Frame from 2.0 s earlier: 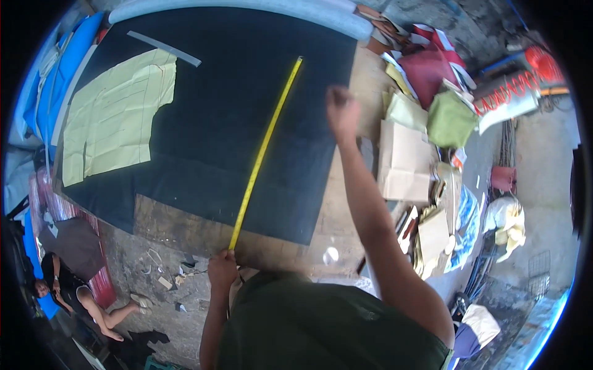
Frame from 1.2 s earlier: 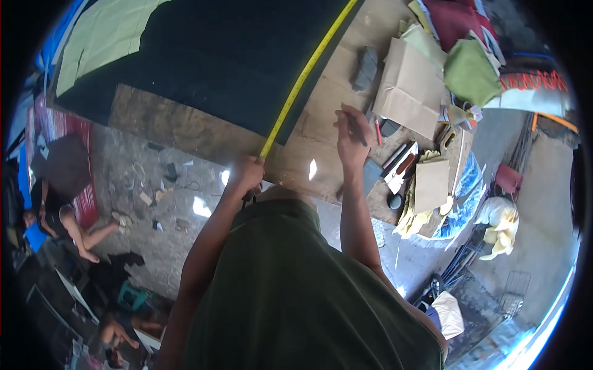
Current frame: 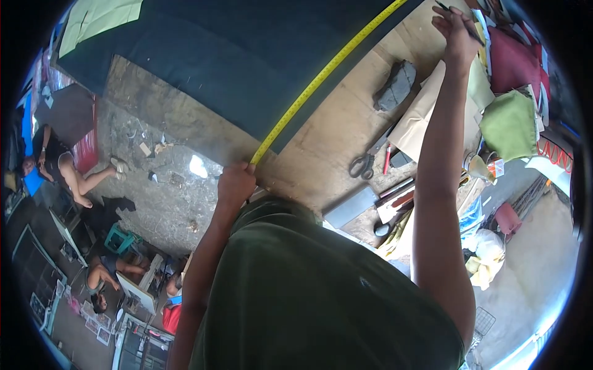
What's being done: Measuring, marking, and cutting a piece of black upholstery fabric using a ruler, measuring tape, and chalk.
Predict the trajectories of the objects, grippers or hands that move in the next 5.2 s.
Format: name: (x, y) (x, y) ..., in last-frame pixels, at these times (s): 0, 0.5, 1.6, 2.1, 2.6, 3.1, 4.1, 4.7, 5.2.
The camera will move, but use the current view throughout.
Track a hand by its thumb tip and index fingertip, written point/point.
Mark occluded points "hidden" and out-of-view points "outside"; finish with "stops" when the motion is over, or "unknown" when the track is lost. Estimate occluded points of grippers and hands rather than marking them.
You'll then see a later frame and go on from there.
yellow tape measure: (315, 83) (323, 68) (255, 93) (144, 66) (76, 64) (85, 65) stops
long metal ruler: hidden hidden hidden hidden hidden outside (235, 13) stops
black pen: (461, 22) outside (385, 5) (311, 13) (240, 38) (187, 69) (196, 110) stops
left hand: (248, 169)/(246, 174) (243, 176)/(240, 182) (179, 175)/(159, 146) (109, 61)/(97, 54) (104, 51)/(101, 37) outside outside outside (249, 2)/outside
right hand: (446, 12)/(443, 8) outside outside outside outside (158, 82)/(167, 64) (170, 101)/(180, 99) stops

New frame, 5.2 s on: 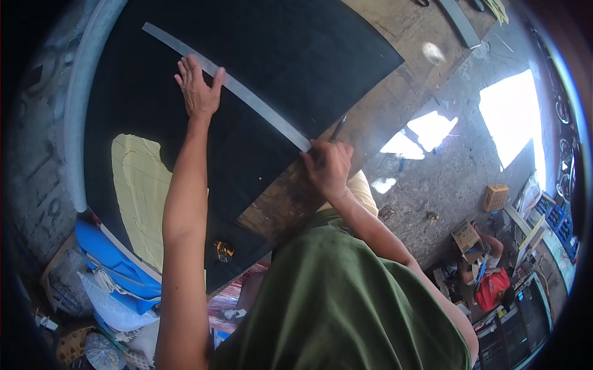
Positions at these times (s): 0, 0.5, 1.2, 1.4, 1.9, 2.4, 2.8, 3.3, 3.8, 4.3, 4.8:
long metal ruler: (233, 86) (232, 83) (233, 82) (234, 81) (234, 82) (232, 74) (232, 70) (236, 73) (236, 75) (230, 77) (242, 66)
black pen: (335, 133) (336, 133) (337, 134) (336, 133) (336, 134) (225, 38) (161, 2) (218, 41) (312, 127) (304, 112) (321, 107)
right hand: (307, 155)/(314, 145) (308, 155)/(315, 145) (309, 155)/(314, 145) (307, 153)/(314, 144) (308, 154)/(313, 144) (273, 72)/(262, 59) (152, 11)/(156, 11) (169, 31)/(179, 29) (298, 126)/(293, 120) (304, 143)/(300, 128) (314, 139)/(311, 122)

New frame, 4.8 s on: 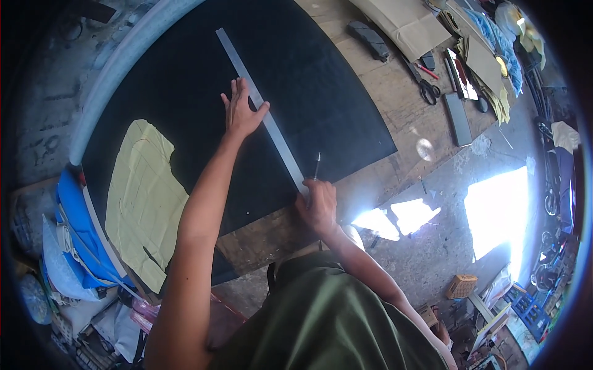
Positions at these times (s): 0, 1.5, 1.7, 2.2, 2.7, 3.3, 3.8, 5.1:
long metal ruler: (265, 113) (267, 125) (265, 124) (268, 125) (267, 125) (263, 118) (263, 116) (259, 108)
black pen: (316, 172) (323, 191) (324, 191) (324, 191) (324, 192) (325, 191) (324, 192) (284, 117)
right hand: (302, 197)/(304, 182) (309, 203)/(314, 194) unknown

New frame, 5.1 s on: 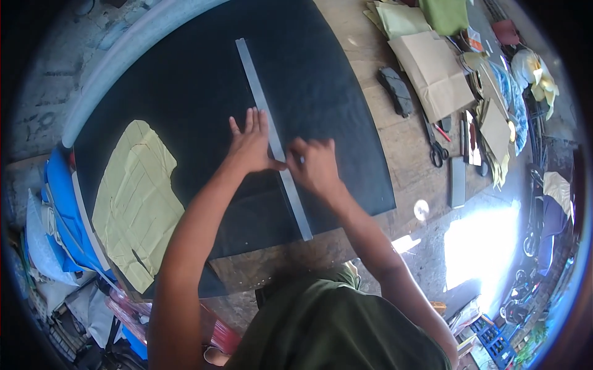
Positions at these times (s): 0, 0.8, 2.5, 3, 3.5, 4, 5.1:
long metal ruler: (272, 137) (279, 150) (364, 141) (363, 139) (357, 133) (357, 131) (349, 111)
black pen: (299, 158) (319, 218) (389, 217) (388, 216) (388, 218) (388, 218) (360, 42)
left hand: (281, 165)/(260, 115) (286, 137)/(262, 103) unknown
right hand: (294, 156)/(294, 153) (310, 233)/(313, 221) (372, 217)/(383, 215) (371, 217)/(381, 214) (372, 218)/(382, 216) (372, 218)/(381, 216) (355, 40)/(350, 40)

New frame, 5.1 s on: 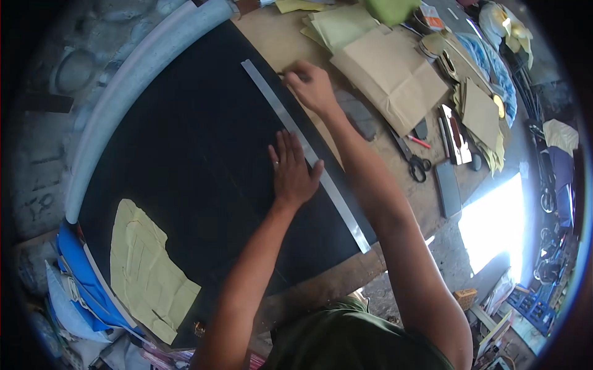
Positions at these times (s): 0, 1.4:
left hand: (319, 161)/(293, 134) (309, 150)/(288, 128)
right hand: (289, 76)/(286, 76) (381, 260)/(380, 254)

